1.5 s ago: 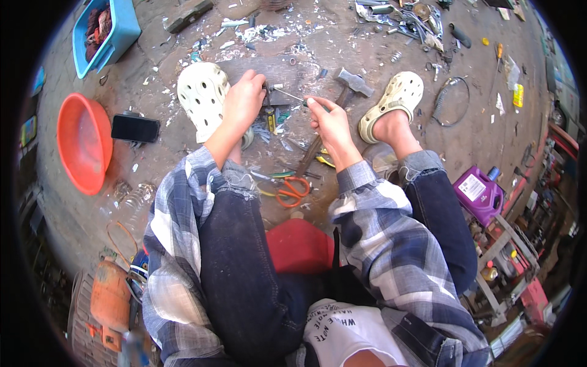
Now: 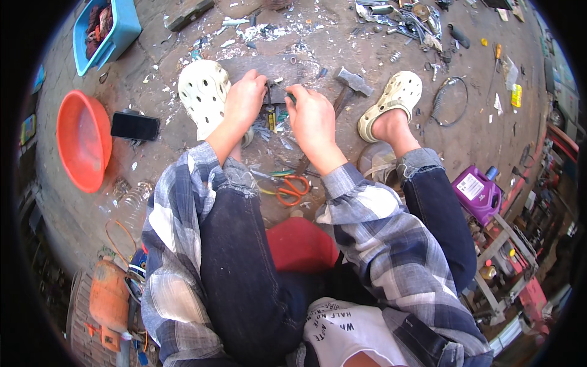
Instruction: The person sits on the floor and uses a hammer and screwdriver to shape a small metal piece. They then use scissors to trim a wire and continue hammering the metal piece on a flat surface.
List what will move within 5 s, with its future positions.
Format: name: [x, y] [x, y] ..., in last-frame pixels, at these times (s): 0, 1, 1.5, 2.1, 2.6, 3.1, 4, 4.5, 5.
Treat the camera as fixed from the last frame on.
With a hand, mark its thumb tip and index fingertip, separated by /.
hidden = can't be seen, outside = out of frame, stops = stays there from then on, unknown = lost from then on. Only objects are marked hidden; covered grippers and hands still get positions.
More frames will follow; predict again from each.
small cylindrical metal part: [273, 83] [268, 81] [272, 86] [258, 74] stops
green-handled screwdriver: [290, 95] [311, 94] [321, 94] [336, 87] [328, 99] [324, 92] [294, 127] stops
left hand: [263, 88]/[262, 85] [260, 87]/[258, 87] [266, 93]/[261, 84] [252, 75]/[259, 69] [256, 83]/[259, 73] [253, 78]/[259, 71] [253, 78]/[261, 71] [255, 78]/[263, 72] [259, 81]/[262, 73]
right hand: [289, 100]/[292, 94] [280, 89]/[282, 89] [311, 90]/[314, 85] [332, 94]/[340, 81] [325, 110]/[335, 94] [324, 95]/[333, 88] [303, 117]/[303, 113] [283, 191]/[288, 186] [286, 188]/[292, 181]

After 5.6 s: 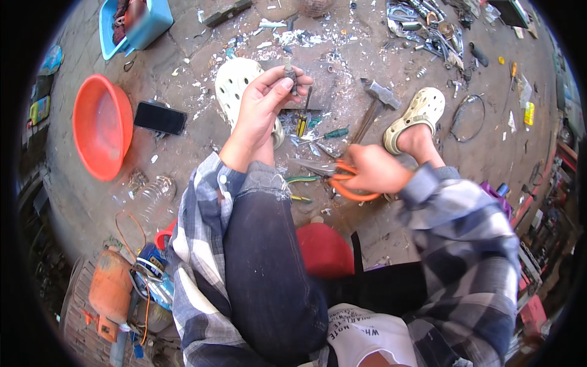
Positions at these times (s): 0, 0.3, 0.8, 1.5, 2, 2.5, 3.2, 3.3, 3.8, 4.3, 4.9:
small cylindrical metal part: [291, 77] [305, 79] [348, 102] [349, 107] [338, 111] [331, 112] [323, 108] [323, 109] [330, 117] [328, 112] [327, 107]
orange-handled scissors: [338, 173] [442, 156] [403, 119] [385, 134] [368, 146] [364, 141] [363, 135] [362, 135] [363, 138] [360, 140] [375, 115]
left hand: [287, 81]/[298, 72] [297, 86]/[323, 76] [344, 126]/[350, 100] [337, 125]/[343, 105] [328, 127]/[332, 108] [323, 130]/[323, 111] [319, 125]/[317, 107] [319, 125]/[316, 107] [319, 130]/[320, 115] [324, 134]/[320, 116] [318, 107]/[344, 112]
right hand: [342, 182]/[356, 165] [421, 176]/[428, 143] [395, 171]/[410, 105] [368, 182]/[391, 130] [358, 170]/[375, 141] [360, 165]/[377, 141] [356, 166]/[372, 126] [356, 166]/[372, 127] [351, 167]/[374, 129] [358, 162]/[374, 138] [363, 134]/[370, 138]

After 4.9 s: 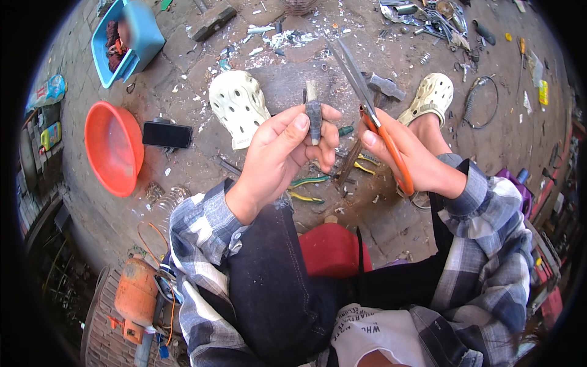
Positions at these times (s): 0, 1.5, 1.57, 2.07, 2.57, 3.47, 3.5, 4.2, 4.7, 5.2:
small cylindrical metal part: [314, 113] hidden hidden hidden hidden [284, 90] [283, 90] [277, 90] stops
orange-handled scissors: [371, 114] [363, 163] stops
yellow and black screwdriver: hidden [304, 123] [304, 123] [306, 119] [302, 125] [244, 100] [243, 101] [249, 92] [249, 92] [249, 87]
wooden-handled hammer: [379, 99] [379, 99] [379, 99] [379, 99] [379, 99] [379, 99] [379, 99] [379, 99] [379, 99] [373, 113]
left hand: [302, 115]/[334, 115] [285, 77]/[285, 78] [285, 76]/[284, 77] [291, 73]/[293, 64] [286, 81]/[290, 72] [247, 103]/[239, 93] [246, 104]/[239, 93] [253, 93]/[247, 84] [257, 93]/[248, 84] [255, 85]/[251, 78]
right hand: [359, 136]/[371, 138] [325, 138]/[332, 131] [317, 129]/[327, 123] [298, 125]/[313, 125] [293, 127]/[307, 129] [288, 91]/[286, 83] [287, 91]/[285, 83] [363, 128]/[378, 126] [359, 132]/[374, 134] [358, 130]/[362, 132]

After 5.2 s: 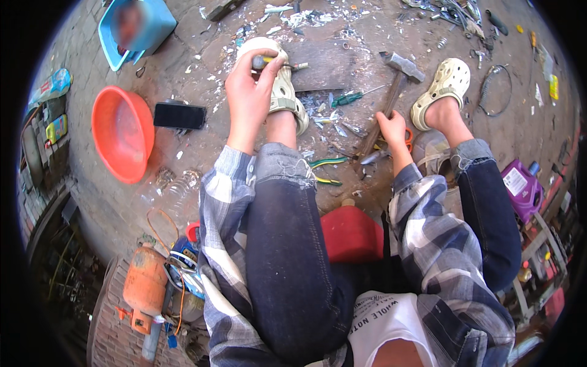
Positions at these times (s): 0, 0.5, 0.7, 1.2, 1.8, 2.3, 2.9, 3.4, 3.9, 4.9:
yellow and black screwdriver: [270, 62] [266, 55] [266, 54] [271, 54] [287, 61] [282, 67] [261, 70] [262, 73] [268, 67] [250, 74]
wooden-handled hammer: [393, 94] [394, 93] [392, 92] [392, 91] [398, 117] [277, 155] [280, 151] [238, 172] [245, 139] [332, 116]
left hand: [276, 60]/[272, 54] [272, 49]/[266, 48] [276, 49]/[269, 49] [281, 51]/[275, 48] [297, 66]/[293, 57] [290, 67]/[287, 63] [267, 68]/[270, 63] [275, 72]/[273, 68] [267, 70]/[266, 65] [273, 74]/[270, 68]
right hand: [375, 112]/[379, 114] [409, 74]/[395, 71] [408, 71]/[396, 73] [407, 71]/[398, 80] [375, 106]/[356, 127] [264, 168]/[296, 143] [263, 180]/[291, 158] [247, 186]/[280, 165] [264, 152]/[285, 132] [311, 133]/[319, 139]

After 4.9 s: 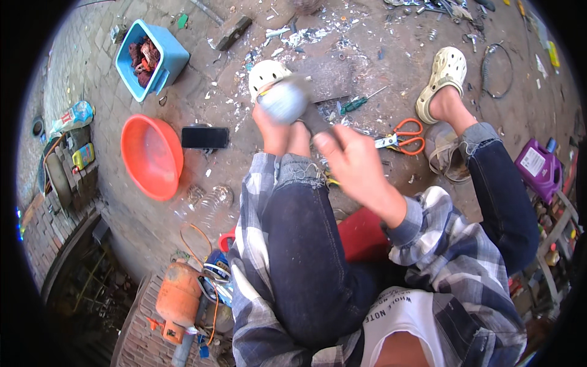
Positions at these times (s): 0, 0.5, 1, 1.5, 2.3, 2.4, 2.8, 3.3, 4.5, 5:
yellow and black screwdriver: [265, 92] [273, 90] [276, 94] [269, 95] [285, 76] [292, 68] [304, 58] [308, 64] [299, 68] [293, 67]
wooden-handled hammer: [307, 115] [250, 140] [326, 105] [252, 150] [459, 107] [551, 176] [543, 303] [544, 234] [500, 176] [456, 61]
left hand: [286, 90]/[282, 85] [285, 86]/[282, 80] [286, 93]/[285, 83] [281, 89]/[278, 83] [299, 75]/[294, 70] [302, 67]/[297, 63] [312, 59]/[310, 53] [319, 69]/[312, 60] [307, 70]/[304, 64] [300, 70]/[294, 66]
right hand: [319, 136]/[330, 142] [265, 162]/[287, 142] [329, 126]/[347, 133] [267, 169]/[290, 152] [469, 134]/[449, 158] [553, 200]/[517, 205] [545, 311]/[527, 304] [550, 246]/[521, 246] [510, 182]/[486, 198] [445, 76]/[446, 98]

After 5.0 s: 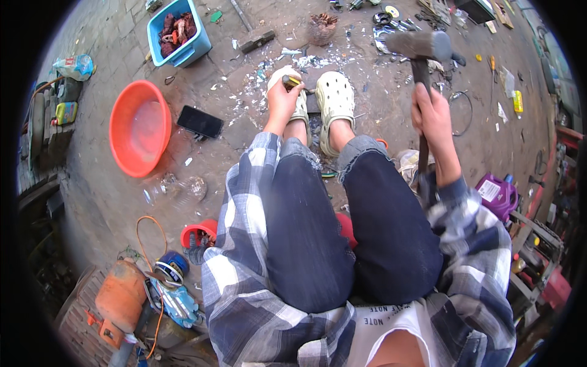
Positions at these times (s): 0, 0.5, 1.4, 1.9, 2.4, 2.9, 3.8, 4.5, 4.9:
yellow and black screwdriver: [293, 82] [295, 93] [293, 83] [289, 93] [302, 73] [297, 78] [292, 81] [292, 93] [295, 95]
wooden-handled hammer: [421, 78] [338, 37] [295, 61] [277, 74] [334, 62] [350, 67] [308, 64] [342, 73] [341, 74]
left hand: [299, 86]/[295, 81] [304, 92]/[300, 86] [302, 88]/[298, 84] [303, 90]/[298, 86] [310, 79]/[300, 75] [305, 81]/[298, 78] [306, 85]/[301, 82] [302, 96]/[300, 91] [304, 98]/[302, 91]
right hand: [413, 86]/[413, 104] [342, 32]/[338, 54] [288, 70]/[328, 69] [279, 83]/[317, 71] [335, 63]/[358, 83] [355, 69]/[368, 93] [308, 73]/[339, 75] [347, 73]/[356, 94] [346, 74]/[354, 95]

